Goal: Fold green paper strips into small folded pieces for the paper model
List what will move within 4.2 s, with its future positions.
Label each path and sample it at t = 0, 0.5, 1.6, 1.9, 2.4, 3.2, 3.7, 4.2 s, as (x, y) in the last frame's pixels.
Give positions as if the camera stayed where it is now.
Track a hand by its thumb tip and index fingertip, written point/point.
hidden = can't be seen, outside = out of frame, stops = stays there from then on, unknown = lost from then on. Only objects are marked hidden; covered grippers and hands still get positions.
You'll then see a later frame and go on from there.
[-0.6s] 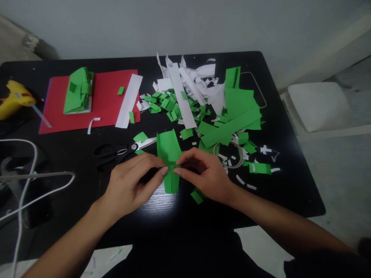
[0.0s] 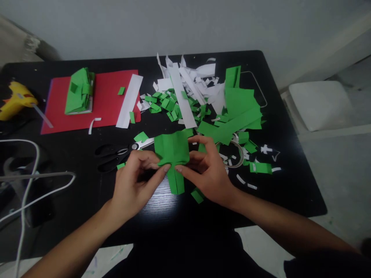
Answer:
long creased green paper strip: (173, 161) (175, 163) (174, 164) (175, 164) (175, 164) (173, 164) (173, 164) (169, 183)
left hand: (166, 167)/(158, 163) (173, 166)/(165, 152) (173, 166)/(165, 155) (173, 166)/(166, 155) (172, 166)/(165, 154) (173, 167)/(175, 164) (175, 167)/(176, 165) (159, 171)/(167, 171)
right hand: (174, 171)/(187, 143) (173, 171)/(177, 157) (173, 171)/(177, 158) (174, 171)/(177, 158) (172, 172)/(176, 158) (173, 172)/(178, 161) (172, 172)/(177, 161) (179, 162)/(184, 156)

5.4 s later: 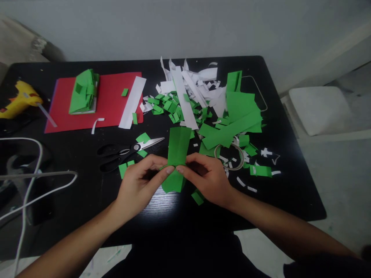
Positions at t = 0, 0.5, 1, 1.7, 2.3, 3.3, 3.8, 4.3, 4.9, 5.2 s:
long creased green paper strip: (176, 162) (175, 162) (176, 163) (173, 164) (161, 154) (181, 159) (183, 157) (182, 159) (185, 161) (187, 158)
left hand: (171, 168)/(170, 168) (171, 167)/(170, 172) (171, 169)/(171, 173) (171, 168)/(171, 172) (158, 160)/(159, 164) (170, 167)/(171, 172) (166, 164)/(166, 169) (167, 165)/(168, 168) (169, 167)/(171, 170) (165, 165)/(166, 169)
right hand: (174, 171)/(179, 169) (175, 171)/(178, 171) (174, 172)/(180, 172) (174, 174)/(179, 170) (182, 161)/(185, 163) (175, 170)/(179, 169) (177, 165)/(181, 164) (175, 169)/(180, 168) (174, 172)/(178, 168) (177, 164)/(182, 163)

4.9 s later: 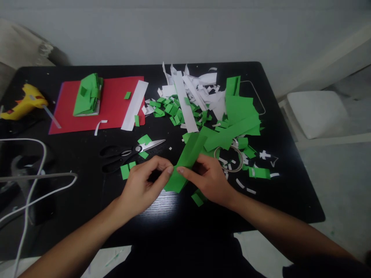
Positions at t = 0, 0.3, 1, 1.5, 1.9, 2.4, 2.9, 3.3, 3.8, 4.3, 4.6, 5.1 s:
long creased green paper strip: (185, 162) (188, 159) (179, 154) (180, 175) (179, 178) (180, 177) (180, 183) (180, 185) (182, 188) (177, 165) (175, 167) (177, 172)
left hand: (170, 169)/(172, 171) (167, 166)/(167, 170) (162, 159)/(158, 157) (168, 169)/(168, 163) (171, 169)/(169, 165) (162, 161)/(169, 162) (169, 166)/(169, 161) (170, 165)/(168, 161) (174, 168)/(171, 159) (171, 169)/(171, 155) (178, 171)/(174, 170) (173, 174)/(171, 169)
right hand: (175, 173)/(179, 169) (178, 165)/(183, 165) (197, 147)/(191, 145) (187, 181)/(176, 167) (178, 180)/(178, 171) (182, 174)/(183, 169) (177, 182)/(182, 168) (174, 184)/(176, 181) (174, 186)/(176, 183) (178, 167)/(183, 164) (177, 170)/(186, 160) (181, 167)/(181, 159)

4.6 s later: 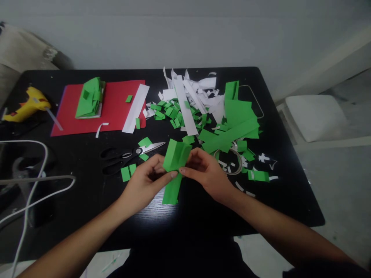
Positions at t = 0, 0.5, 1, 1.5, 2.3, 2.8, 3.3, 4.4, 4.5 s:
long creased green paper strip: (175, 170) (177, 174) (176, 176) (176, 180) (176, 178) (179, 174) (170, 166) (178, 179) (178, 179)
left hand: (177, 173)/(174, 173) (173, 177)/(171, 171) (170, 174)/(171, 172) (170, 181)/(173, 181) (172, 177)/(171, 180) (169, 175)/(167, 179) (169, 163)/(167, 164) (173, 170)/(173, 170) (173, 170)/(173, 170)
right hand: (177, 173)/(186, 163) (181, 169)/(181, 162) (184, 169)/(180, 167) (177, 179)/(176, 172) (180, 171)/(179, 172) (182, 163)/(184, 164) (178, 173)/(179, 159) (177, 174)/(183, 167) (177, 173)/(183, 168)

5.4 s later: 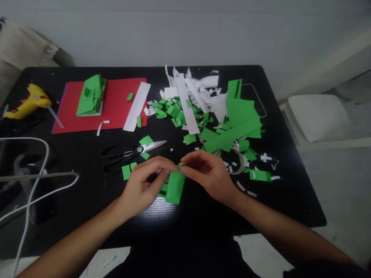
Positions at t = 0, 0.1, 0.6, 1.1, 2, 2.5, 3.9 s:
long creased green paper strip: (176, 185) (176, 184) (176, 182) (177, 183) (175, 184) (176, 185) (182, 162)
left hand: (169, 169)/(176, 174) (169, 171)/(177, 173) (175, 169)/(175, 169) (175, 168)/(175, 171) (173, 169)/(175, 173) (173, 170)/(174, 174) (167, 171)/(172, 163)
right hand: (179, 172)/(182, 162) (179, 172)/(183, 163) (178, 170)/(179, 165) (179, 170)/(179, 169) (178, 172)/(177, 171) (178, 172)/(178, 171) (184, 161)/(187, 144)

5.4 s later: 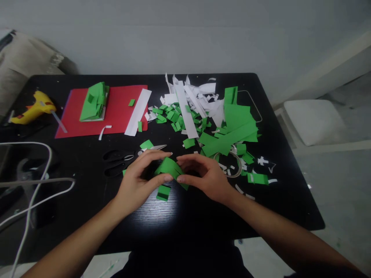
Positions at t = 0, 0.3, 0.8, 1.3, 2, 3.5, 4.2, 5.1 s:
long creased green paper strip: (171, 170) (172, 171) (171, 171) (177, 173) (180, 185) (171, 197) stops
left hand: (173, 173)/(172, 156) (175, 176)/(171, 157) (176, 179)/(176, 159) (176, 180)/(181, 158) (172, 174)/(177, 167) (168, 176)/(176, 176) (170, 178)/(177, 176) (168, 183)/(178, 179)
right hand: (176, 183)/(177, 160) (176, 183)/(178, 166) (183, 172)/(177, 167) (186, 168)/(181, 167) (181, 173)/(179, 166) (178, 178)/(177, 170) (178, 176)/(177, 170) (176, 178)/(176, 172)

